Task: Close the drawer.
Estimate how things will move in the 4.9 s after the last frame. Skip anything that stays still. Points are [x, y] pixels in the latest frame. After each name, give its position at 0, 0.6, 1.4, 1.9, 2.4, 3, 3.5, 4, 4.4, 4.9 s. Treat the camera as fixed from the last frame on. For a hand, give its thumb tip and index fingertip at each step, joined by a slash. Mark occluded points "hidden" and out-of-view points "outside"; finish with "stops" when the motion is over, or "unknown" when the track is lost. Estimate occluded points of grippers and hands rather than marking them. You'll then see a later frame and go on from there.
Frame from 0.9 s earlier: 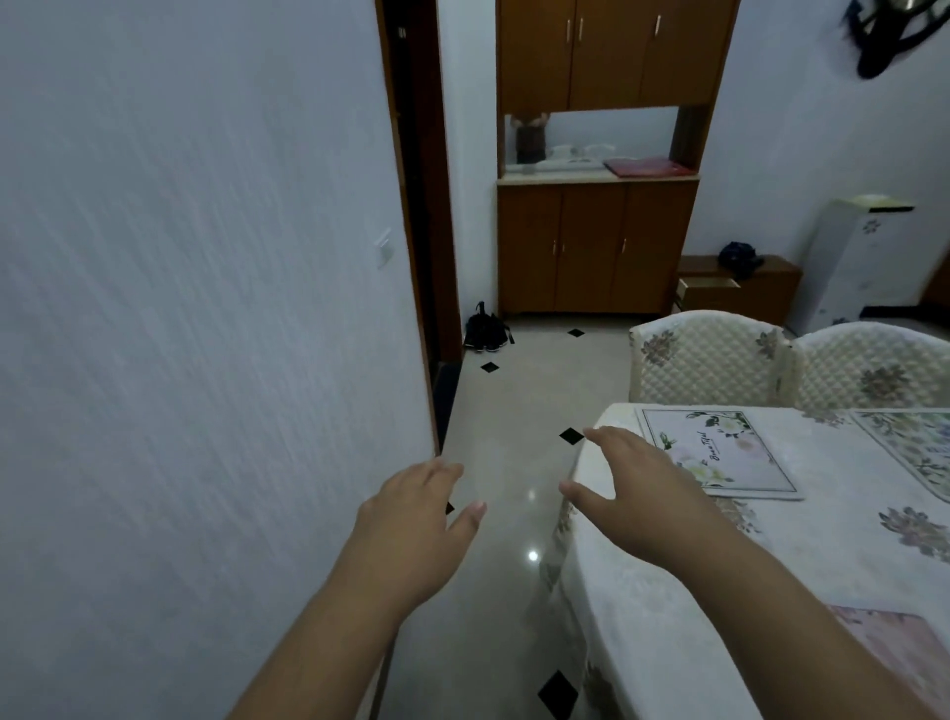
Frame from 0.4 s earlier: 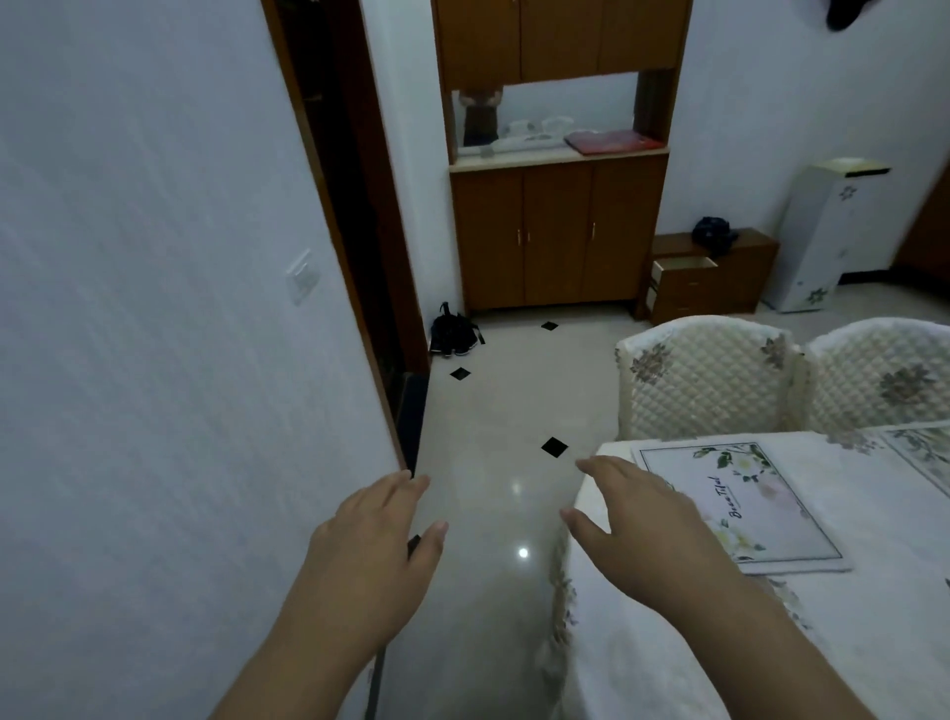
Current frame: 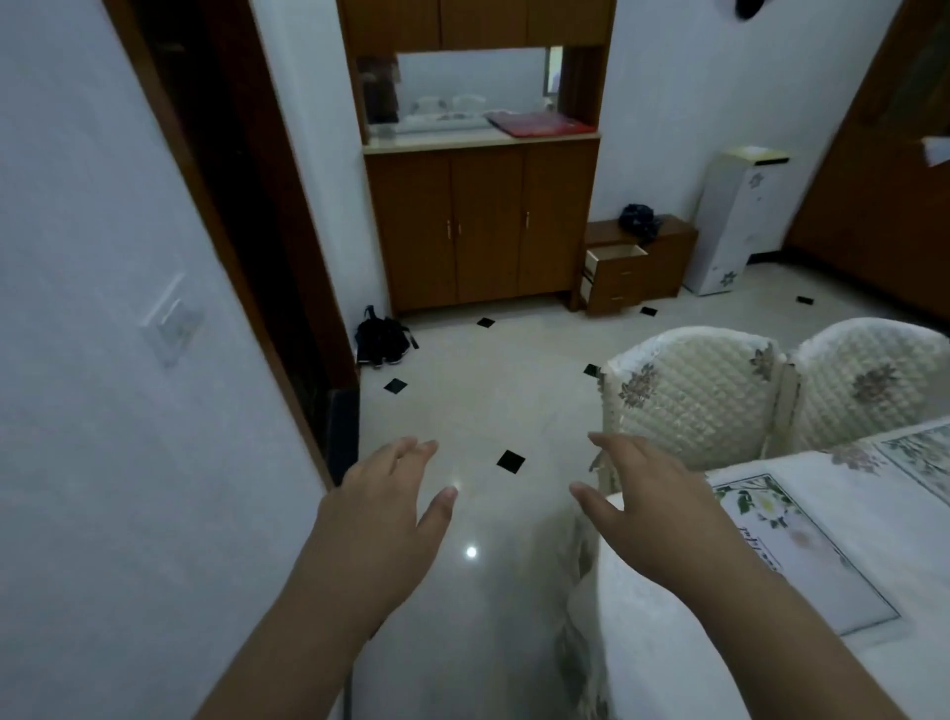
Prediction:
left hand: [452, 480]/[435, 433] [473, 271]/[474, 255] [558, 191]/[560, 188] [638, 172]/[639, 169] [648, 164]/[644, 164] [650, 176]/[643, 173] [628, 236]/[625, 241] [615, 253]/[613, 257] [617, 262]/[606, 255] [609, 258]/[600, 251]
right hand: [574, 479]/[591, 427] [547, 287]/[571, 273] [605, 202]/[623, 199] [674, 184]/[690, 183] [672, 160]/[680, 158] [669, 178]/[671, 173] [649, 231]/[650, 236] [648, 248]/[643, 254] [641, 256]/[641, 251] [633, 251]/[635, 248]

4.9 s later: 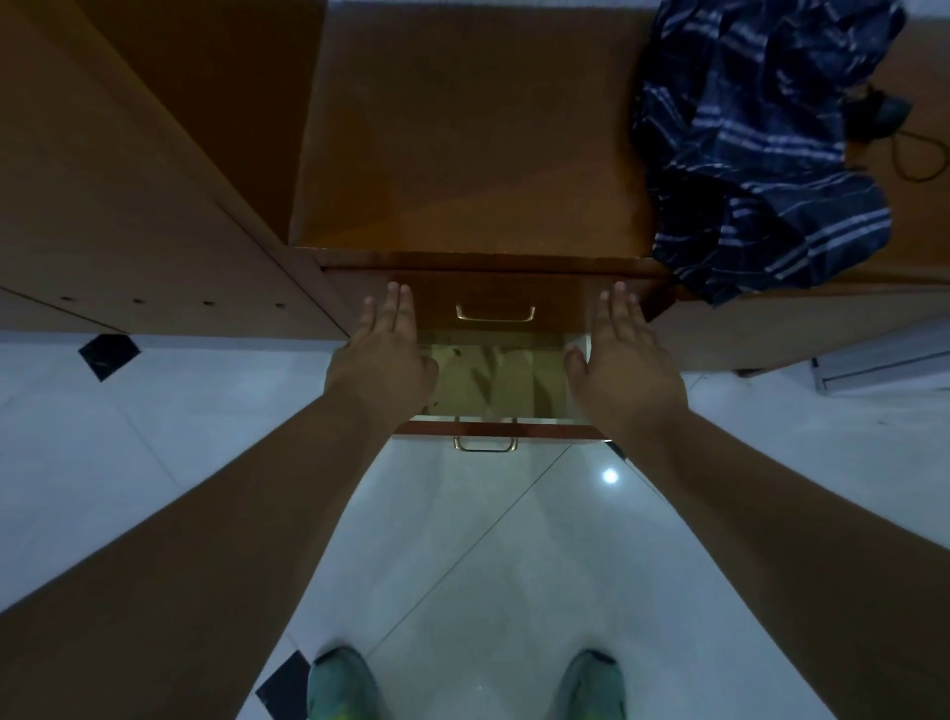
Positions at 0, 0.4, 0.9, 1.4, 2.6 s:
wooden drawer with brass handle: [493, 398] [493, 398] [493, 398] [490, 386] [490, 353]
left hand: [425, 352]/[402, 282] [432, 336]/[400, 288] [398, 444]/[414, 446] [399, 424]/[412, 413] [429, 397]/[415, 351]
right hand: [575, 341]/[610, 292] [596, 331]/[601, 316] [566, 455]/[553, 461] [565, 452]/[563, 419] [529, 400]/[556, 354]

